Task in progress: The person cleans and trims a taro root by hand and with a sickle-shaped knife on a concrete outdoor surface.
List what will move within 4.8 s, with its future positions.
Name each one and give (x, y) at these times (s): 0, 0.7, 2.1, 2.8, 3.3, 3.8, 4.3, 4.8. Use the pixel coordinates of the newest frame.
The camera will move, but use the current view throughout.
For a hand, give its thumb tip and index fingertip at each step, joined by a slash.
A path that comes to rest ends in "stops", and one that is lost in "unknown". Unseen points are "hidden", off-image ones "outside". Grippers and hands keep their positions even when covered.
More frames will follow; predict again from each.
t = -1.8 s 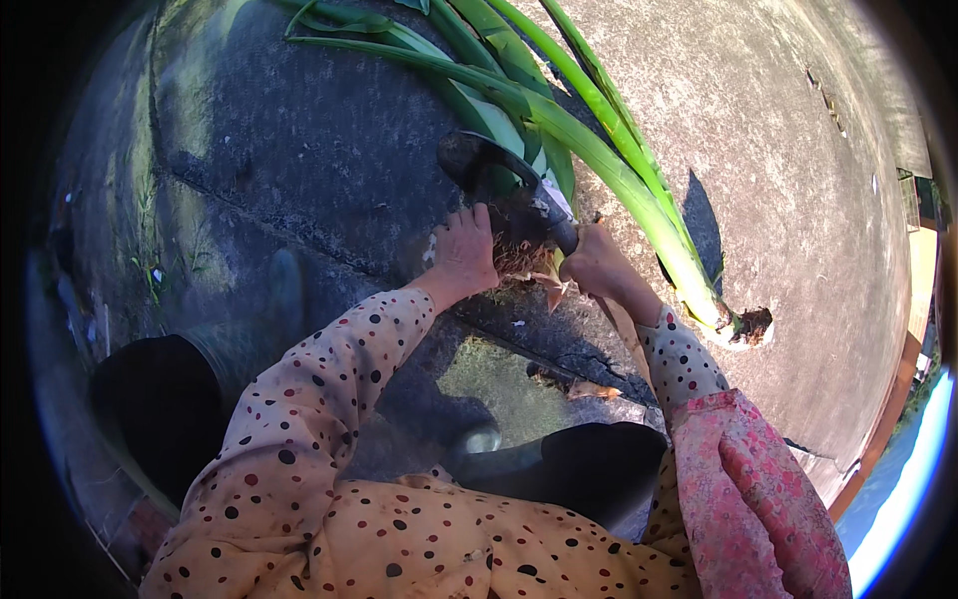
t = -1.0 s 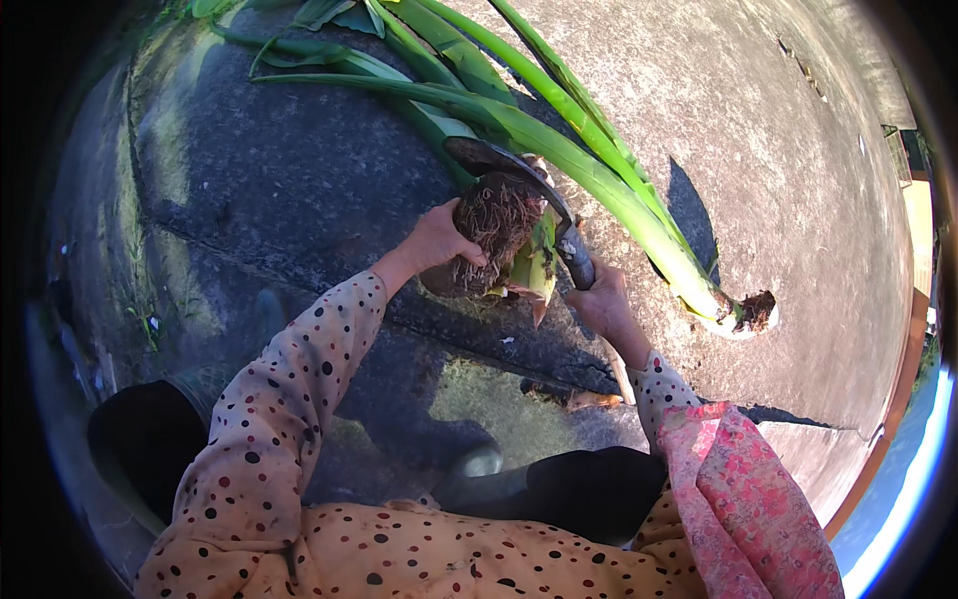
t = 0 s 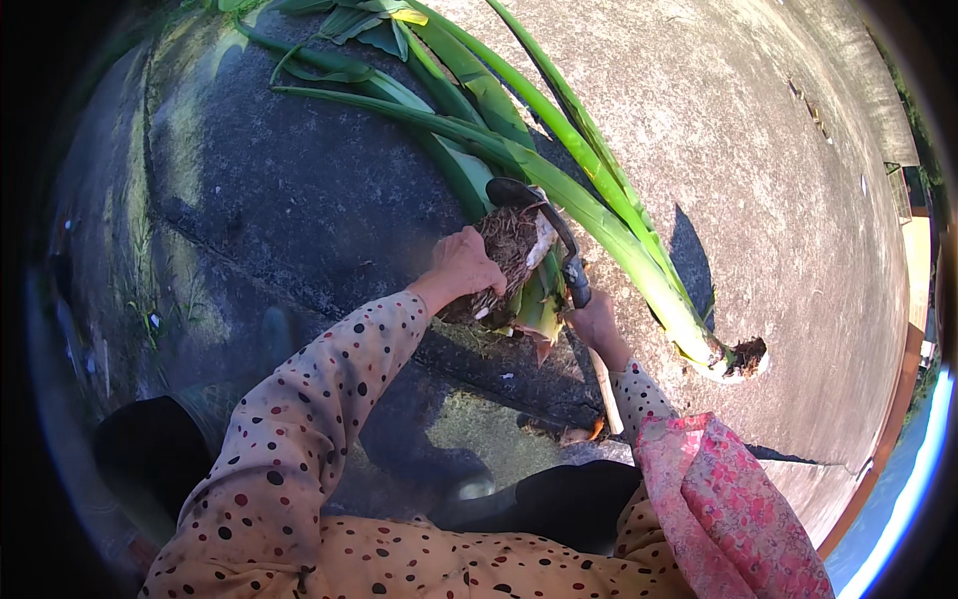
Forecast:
sickle knife with wooden handle: (573, 270) (568, 257) (575, 272) (570, 277) (574, 273) (560, 265) (557, 274) (531, 301)
right hand: (569, 311)/(573, 304) (575, 316)/(580, 309) (583, 324)/(580, 310) (570, 306)/(576, 288) (572, 299)/(573, 292) (567, 305)/(569, 301) (561, 329)/(575, 310) (533, 347)/(547, 328)

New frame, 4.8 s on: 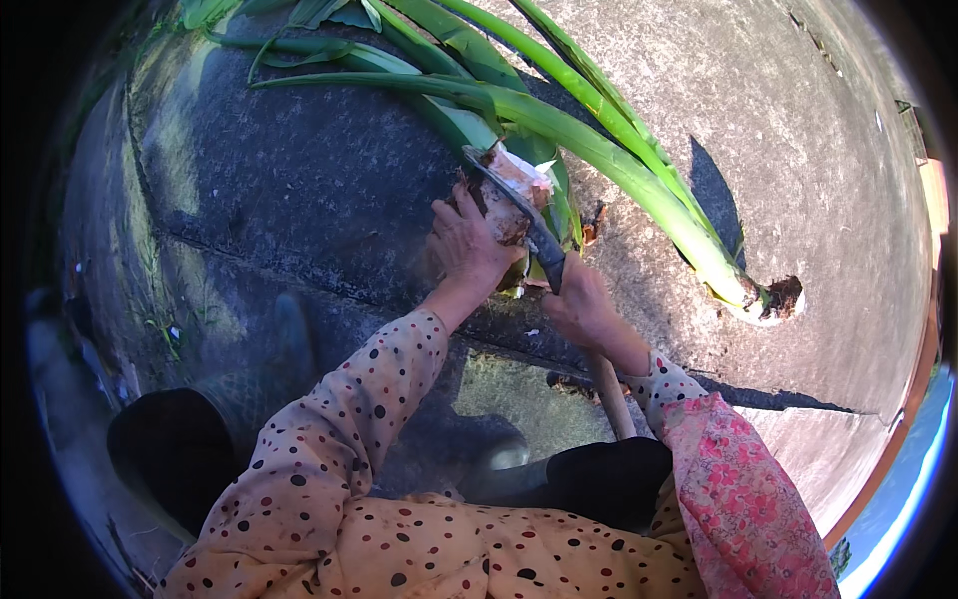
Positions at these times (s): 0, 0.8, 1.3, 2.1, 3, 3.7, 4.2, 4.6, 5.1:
large brown taro root: (501, 210) (523, 199) (513, 201) (502, 207) (486, 221) (485, 238) (495, 244) (490, 249) (472, 218)
sickle knife with wooden handle: (545, 244) (581, 239) (603, 212) (692, 298) (606, 289) (622, 318) stops
left hand: (510, 250)/(456, 189) (516, 240)/(490, 173) (502, 238)/(483, 166) (505, 242)/(470, 172) (508, 214)/(508, 174) (490, 168)/(501, 196) (520, 164)/(527, 203) (478, 107)/(457, 183) (477, 111)/(531, 181)
right hand: (553, 294)/(567, 271) (585, 275)/(592, 258) (608, 249)/(611, 238) (672, 338)/(681, 327) (593, 327)/(605, 292) (462, 270)/(521, 267) (507, 257)/(505, 247) (530, 312)/(526, 250) (466, 291)/(481, 266)

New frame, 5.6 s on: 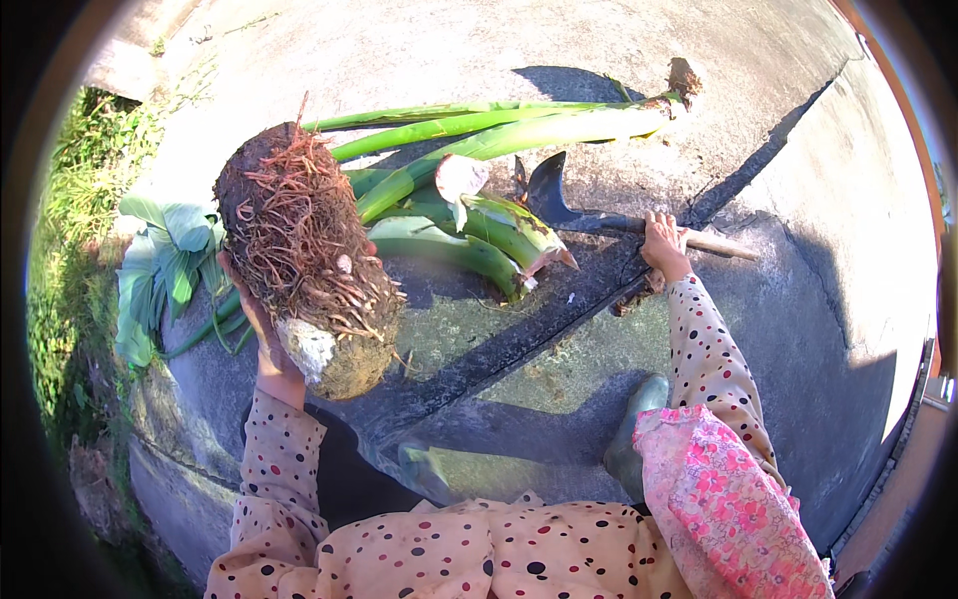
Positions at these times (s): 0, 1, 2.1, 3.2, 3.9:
large brown taro root: (310, 259) (440, 245) (463, 323) (468, 327) (475, 322)
sickle knife with wooden handle: (614, 223) (621, 253) (668, 203) (670, 227) (567, 298)
left hand: (234, 257)/(330, 222) (376, 220)/(443, 209) (397, 296)/(464, 282) (400, 302)/(480, 287) (426, 268)/(487, 267)
right hand: (652, 242)/(650, 213) (639, 316)/(646, 278) (667, 238)/(674, 221) (667, 271)/(669, 253) (576, 317)/(579, 287)

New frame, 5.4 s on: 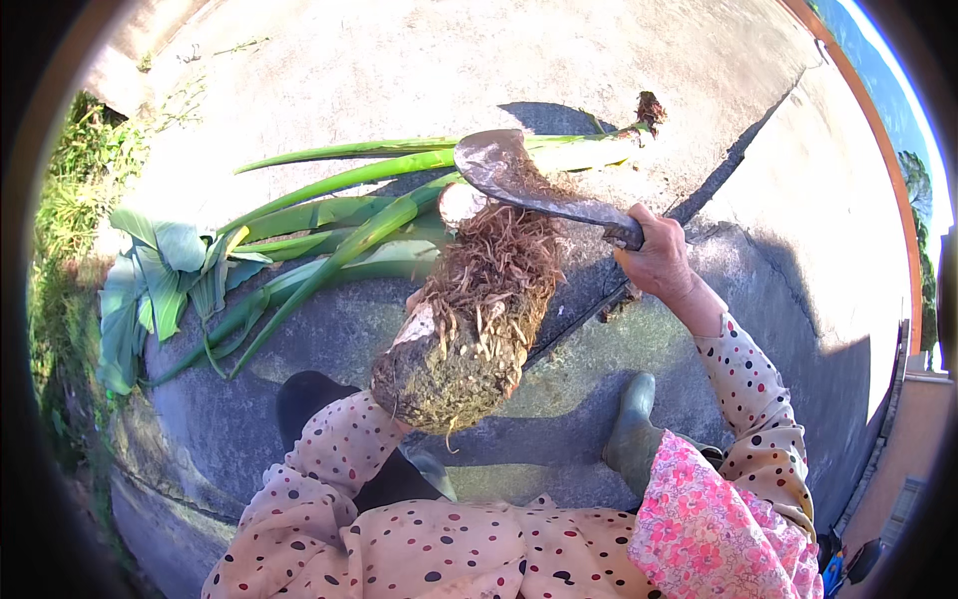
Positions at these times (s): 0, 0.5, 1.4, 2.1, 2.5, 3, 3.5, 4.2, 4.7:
large brown taro root: (472, 314) (474, 296) (472, 313) hidden hidden hidden (467, 307) (475, 278) (473, 268)
sickle knife with wooden handle: (606, 219) (544, 302) (604, 232) (569, 274) (572, 255) (606, 224) (632, 211) (588, 222) (540, 311)
right hand: (619, 247)/(625, 230) (571, 291)/(576, 274) (614, 261)/(620, 244) (578, 288)/(585, 268) (597, 268)/(598, 256) (615, 254)/(621, 242) (624, 245)/(630, 230) (552, 280)/(559, 262) (551, 317)/(542, 286)

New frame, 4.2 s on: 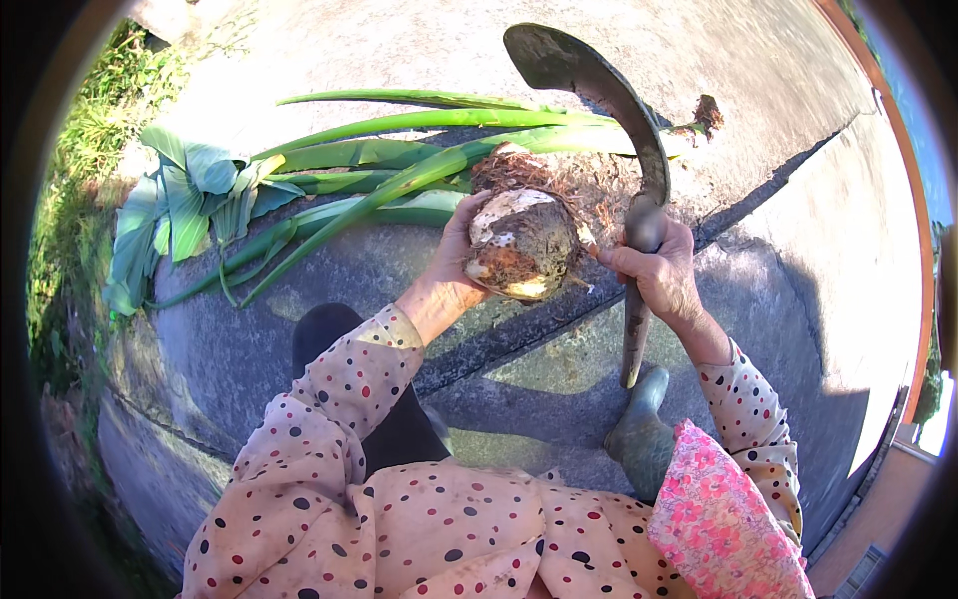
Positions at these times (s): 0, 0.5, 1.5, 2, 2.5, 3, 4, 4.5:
large brown taro root: (524, 237) (525, 225) (519, 256) (520, 258) (521, 260) (522, 262) (553, 313) (489, 225)
sickle knife with wooden handle: (650, 202) (584, 282) (621, 219) (640, 195) (610, 227) (602, 243) (685, 197) (692, 275)
left hand: (485, 188)/(532, 194) (484, 206)/(538, 207) (467, 205)/(517, 199) unknown
right hand: (604, 252)/(614, 236) (593, 290)/(591, 257) (609, 253)/(618, 232) (642, 226)/(653, 215) (628, 236)/(637, 223) (623, 251)/(631, 229) (697, 225)/(699, 213) (692, 311)/(702, 316)

